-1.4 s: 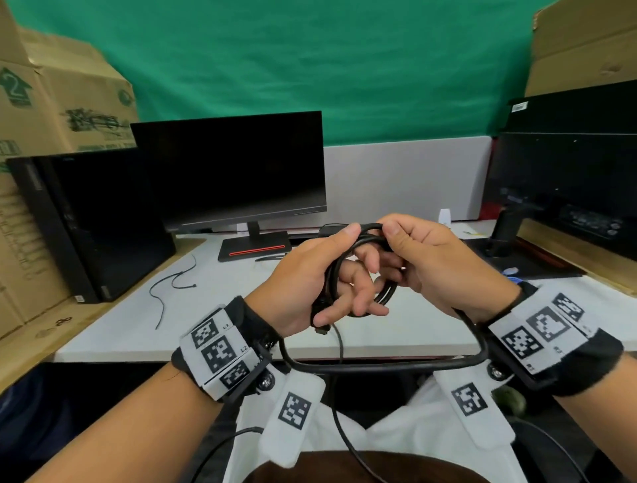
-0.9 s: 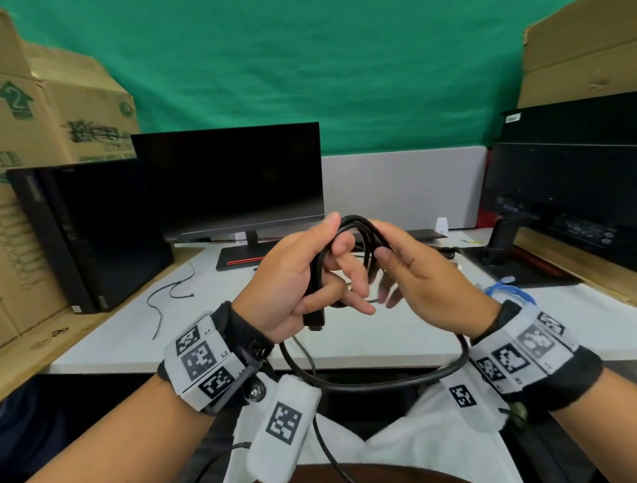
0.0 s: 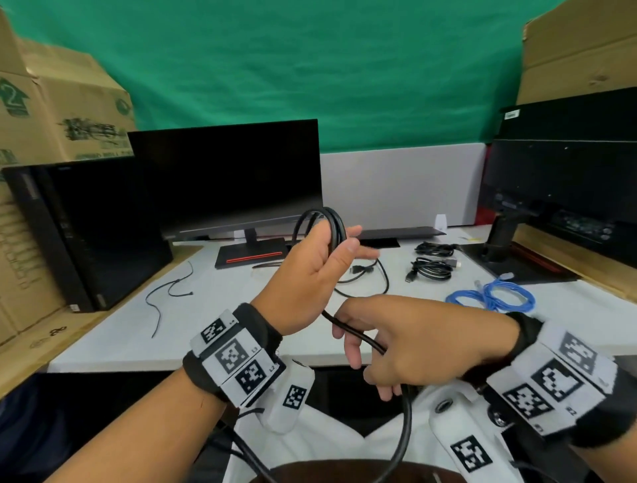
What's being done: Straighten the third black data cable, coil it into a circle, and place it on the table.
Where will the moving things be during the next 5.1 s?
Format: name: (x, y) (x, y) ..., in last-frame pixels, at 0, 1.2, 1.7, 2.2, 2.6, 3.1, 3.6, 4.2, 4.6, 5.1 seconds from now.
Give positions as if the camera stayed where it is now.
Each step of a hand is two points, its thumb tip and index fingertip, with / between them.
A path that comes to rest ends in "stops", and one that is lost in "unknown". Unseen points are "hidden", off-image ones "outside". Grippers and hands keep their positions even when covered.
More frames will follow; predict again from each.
thick black data cable: (323, 227) (357, 281) (350, 271) (359, 271) (338, 273) (345, 261) (318, 250) (344, 267) (355, 280) (326, 259)
left hand: (355, 241)/(360, 240) (351, 254)/(343, 292) (344, 228)/(336, 254) (352, 221)/(345, 248) (345, 238)/(339, 258) (359, 246)/(354, 255) (315, 218)/(314, 228) (339, 236)/(338, 241) (359, 279)/(346, 261) (315, 231)/(321, 235)
right hand: (364, 369)/(338, 343) (373, 231)/(366, 235) (358, 248)/(346, 233) (358, 247)/(341, 269) (353, 275)/(355, 260) (348, 275)/(351, 309) (372, 249)/(384, 267) (366, 249)/(386, 269) (379, 262)/(401, 270) (376, 303)/(397, 282)

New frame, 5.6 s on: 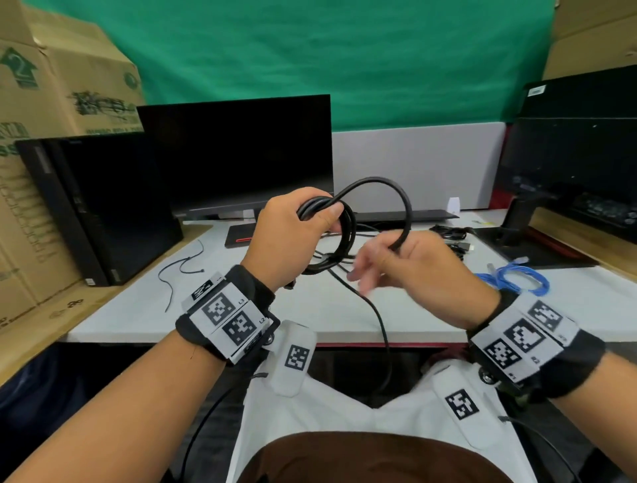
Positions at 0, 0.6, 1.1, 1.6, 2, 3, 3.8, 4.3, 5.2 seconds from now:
thick black data cable: (340, 229) (342, 241) (338, 247) (325, 244) (351, 253) (337, 227) (325, 233) (319, 247) (344, 222)
left hand: (333, 204)/(337, 208) (333, 212)/(337, 216) (331, 209)/(335, 219) (310, 210)/(315, 218) (347, 222)/(349, 225) (339, 219)/(336, 226) (326, 220)/(316, 234) (323, 218)/(312, 237) (366, 236)/(360, 195)
right hand: (363, 241)/(356, 264) (436, 185)/(440, 207) (382, 257)/(396, 204) (404, 313)/(400, 319) (345, 303)/(359, 282) (389, 255)/(384, 249) (388, 256)/(379, 215) (362, 285)/(358, 252) (334, 331)/(352, 337)

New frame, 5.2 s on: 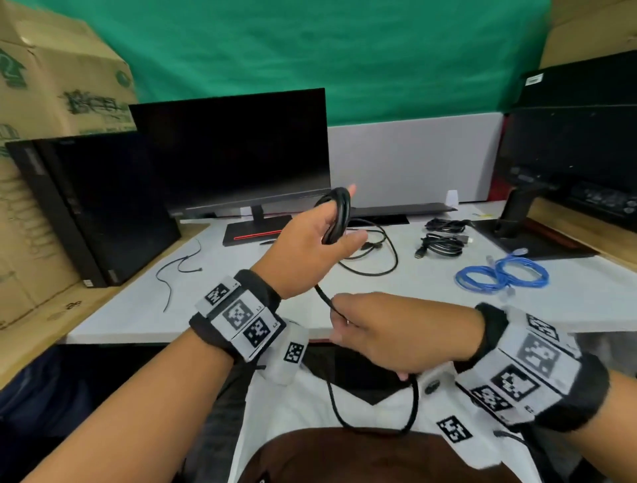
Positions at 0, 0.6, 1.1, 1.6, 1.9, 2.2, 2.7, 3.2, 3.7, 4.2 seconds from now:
thick black data cable: (338, 217) (378, 232) (319, 212) (298, 204) (362, 257) (374, 259) (358, 240) (351, 230) (345, 251) (345, 248)
left hand: (361, 231)/(354, 190) (381, 206)/(367, 250) (357, 230)/(332, 177) (342, 265)/(309, 230) (372, 277)/(351, 303) (374, 212)/(364, 271) (360, 212)/(359, 219) (353, 203)/(356, 205) (365, 218)/(362, 217) (357, 214)/(360, 215)
right hand: (330, 328)/(349, 333) (395, 215)/(369, 211) (334, 317)/(337, 309) (381, 284)/(393, 292) (384, 239)/(370, 211) (371, 275)/(351, 259) (369, 226)/(390, 211) (349, 259)/(339, 215) (365, 262)/(395, 293) (389, 211)/(440, 237)

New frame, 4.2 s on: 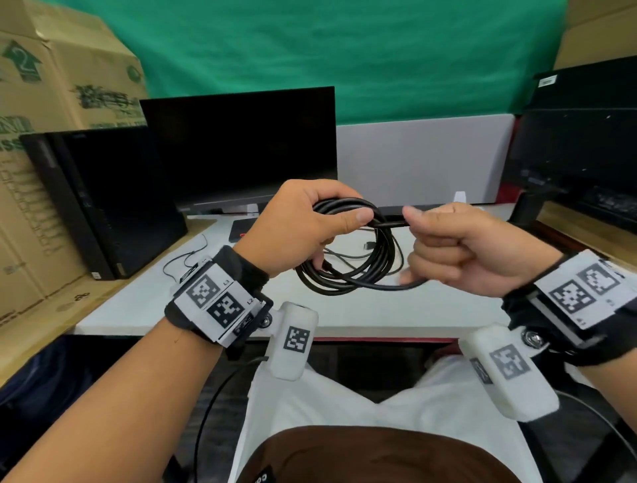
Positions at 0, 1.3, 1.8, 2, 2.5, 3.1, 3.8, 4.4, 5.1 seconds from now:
thick black data cable: (354, 247) (387, 271) (390, 282) (368, 273) (375, 236) (357, 251) (364, 233) (379, 264) (380, 250)
left hand: (367, 213)/(370, 214) (382, 242)/(400, 187) (367, 257)/(375, 239) (351, 246)/(356, 240) (378, 248)/(370, 253) (376, 217)/(371, 228) (336, 189)/(359, 206) (360, 241)/(372, 196) (367, 232)/(368, 240)
right hand: (400, 211)/(451, 238) (385, 244)/(366, 214) (393, 261)/(349, 248) (381, 254)/(357, 234) (369, 265)/(353, 254) (364, 256)/(391, 282) (400, 198)/(403, 233) (384, 248)/(374, 200) (384, 224)/(367, 204)

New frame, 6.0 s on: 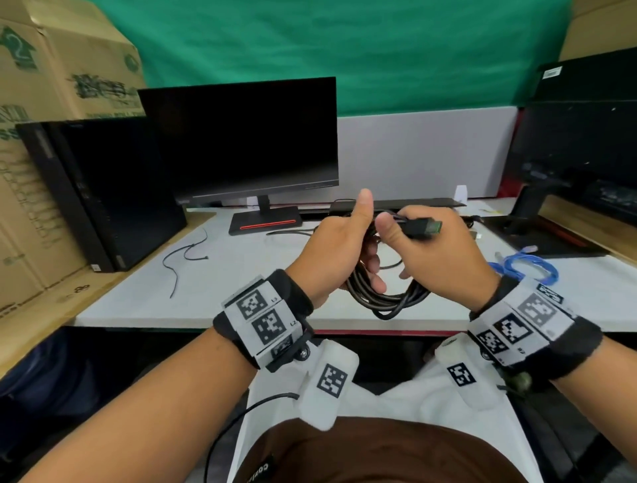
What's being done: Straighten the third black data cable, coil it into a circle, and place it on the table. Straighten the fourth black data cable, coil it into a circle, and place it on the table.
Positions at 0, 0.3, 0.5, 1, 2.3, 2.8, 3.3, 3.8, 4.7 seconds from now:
thick black data cable: (388, 267) (392, 265) (386, 257) (393, 257) (393, 262) (397, 270) (420, 226) (415, 232) (415, 232)
thinner black data cable: (309, 232) (309, 232) (309, 232) (309, 232) (309, 232) (309, 232) (357, 180) (351, 184) (325, 186)
left hand: (370, 191)/(376, 257) (353, 190)/(359, 255) (362, 193)/(362, 243) (360, 186)/(371, 250) (376, 252)/(357, 274) (380, 257)/(370, 275) (388, 256)/(376, 237) (378, 271)/(371, 260) (359, 308)/(351, 295)
right hand: (378, 216)/(394, 243) (401, 178)/(388, 238) (390, 185)/(369, 234) (417, 175)/(404, 242) (430, 201)/(401, 242) (412, 258)/(414, 269) (428, 222)/(427, 225) (409, 235)/(413, 241) (383, 246)/(380, 249)

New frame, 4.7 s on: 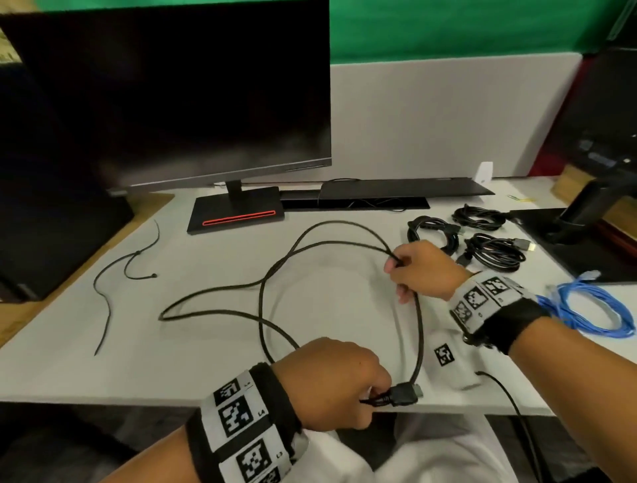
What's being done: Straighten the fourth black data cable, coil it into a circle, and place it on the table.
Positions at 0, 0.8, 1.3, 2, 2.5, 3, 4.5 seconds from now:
thinner black data cable: (314, 289) (384, 426) outside outside outside outside (395, 444)
left hand: (365, 401)/(355, 397) (433, 381)/(418, 353) (460, 398)/outside (456, 379)/(426, 424) (429, 365)/(450, 412) unknown
right hand: (394, 273)/(391, 277) (534, 322)/(530, 322) (479, 412)/(438, 402) (507, 348)/(459, 322) (413, 440)/(421, 259) (449, 465)/(489, 437) (530, 267)/(531, 332)

